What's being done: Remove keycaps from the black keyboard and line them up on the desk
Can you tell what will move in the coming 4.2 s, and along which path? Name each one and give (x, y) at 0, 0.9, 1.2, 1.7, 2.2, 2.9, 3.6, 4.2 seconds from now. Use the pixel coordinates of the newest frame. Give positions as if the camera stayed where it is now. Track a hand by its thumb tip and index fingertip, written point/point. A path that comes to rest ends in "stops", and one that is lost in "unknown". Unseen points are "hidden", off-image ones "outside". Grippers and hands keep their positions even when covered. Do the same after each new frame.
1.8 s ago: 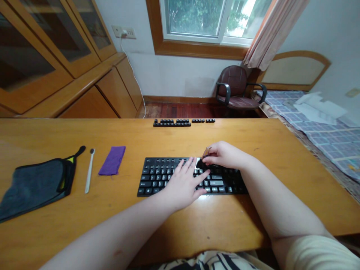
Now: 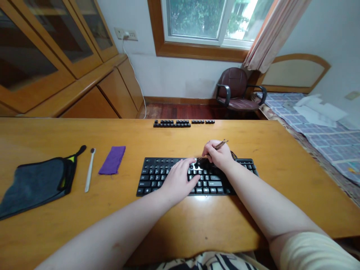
thin metal prying tool: (217, 147) (208, 154) (209, 155) (201, 159) stops
black keycap: (197, 162) (189, 163) (189, 162) (189, 162) stops
left hand: (198, 177)/(197, 162) (191, 167)/(193, 161) (188, 162)/(192, 160) (186, 159)/(187, 154) (187, 161)/(189, 155) (188, 160)/(187, 153) stops
right hand: (204, 145)/(204, 155) (194, 165)/(193, 163) (195, 166)/(193, 163) (194, 164)/(190, 159) (193, 164)/(189, 160) (191, 165)/(188, 159) (192, 165)/(190, 159) (193, 163)/(190, 157)

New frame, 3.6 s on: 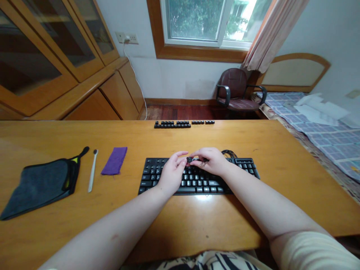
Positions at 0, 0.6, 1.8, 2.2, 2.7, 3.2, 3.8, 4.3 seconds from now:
thin metal prying tool: (200, 159) (200, 160) (197, 125) (196, 124) (195, 123) (202, 130) (214, 143) (211, 152)
black keycap: (190, 160) (190, 159) hidden hidden hidden (192, 126) stops
left hand: (187, 159)/(187, 153) (187, 159)/(186, 152) (186, 163)/(188, 155) (186, 163)/(188, 155) (186, 162)/(188, 155) (195, 173)/(200, 167) (206, 196)/(211, 174) (203, 195)/(205, 171)
right hand: (192, 164)/(190, 158) (194, 162)/(190, 157) (194, 129)/(195, 126) stops

